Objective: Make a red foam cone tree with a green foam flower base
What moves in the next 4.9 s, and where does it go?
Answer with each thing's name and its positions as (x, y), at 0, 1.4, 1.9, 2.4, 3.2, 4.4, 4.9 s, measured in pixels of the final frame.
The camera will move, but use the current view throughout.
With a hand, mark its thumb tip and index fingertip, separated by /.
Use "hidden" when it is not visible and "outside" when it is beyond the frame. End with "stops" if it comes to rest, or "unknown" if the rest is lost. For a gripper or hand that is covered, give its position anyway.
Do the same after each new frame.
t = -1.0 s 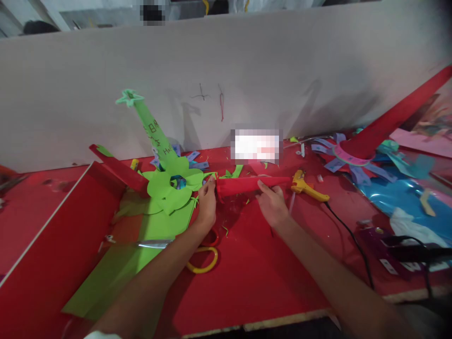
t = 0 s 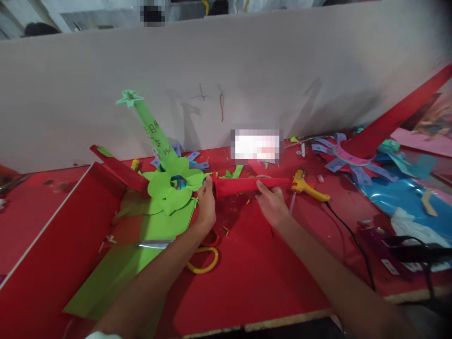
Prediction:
left hand: (212, 176)/(217, 187) (218, 177)/(219, 187) (220, 177)/(220, 186) (220, 178)/(220, 189) (217, 177)/(221, 183) (222, 179)/(222, 189) (208, 175)/(217, 180)

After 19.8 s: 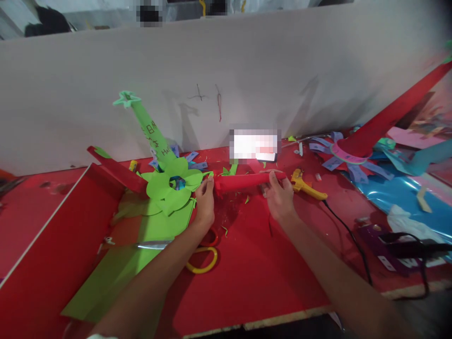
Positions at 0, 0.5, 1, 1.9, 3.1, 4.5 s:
red foam cone: (246, 182) (246, 183) (246, 182) (247, 184) (255, 182) (231, 185)
right hand: (271, 172)/(270, 174) (268, 172)/(269, 174) (267, 173)/(269, 176) (269, 171)/(270, 174) (266, 173)/(264, 174) (238, 203)/(232, 184)

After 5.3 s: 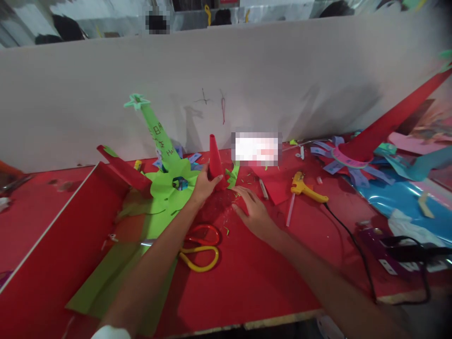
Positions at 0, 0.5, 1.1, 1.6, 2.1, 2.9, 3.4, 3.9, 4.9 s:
red foam cone: (215, 165) (214, 166) (215, 171) (215, 171) (215, 171) (209, 158) (205, 152) (206, 159) (206, 159)
green foam flower with center hole: (177, 186) (177, 186) (175, 188) (167, 180) (222, 203) (226, 218) (220, 222) (225, 218) (232, 205)
left hand: (224, 174)/(217, 163) (223, 183)/(213, 166) (160, 190)/(153, 179) (151, 187)/(150, 185) (216, 226)/(224, 226) (238, 176)/(236, 162) (214, 163)/(207, 153) (206, 175)/(197, 159) (211, 203)/(201, 188)
right hand: (234, 203)/(229, 188) (234, 203)/(229, 189) (230, 213)/(220, 201) (230, 213)/(221, 210) (242, 200)/(232, 186) (236, 202)/(234, 196) (231, 206)/(229, 200) (236, 201)/(235, 193) (242, 194)/(241, 189)

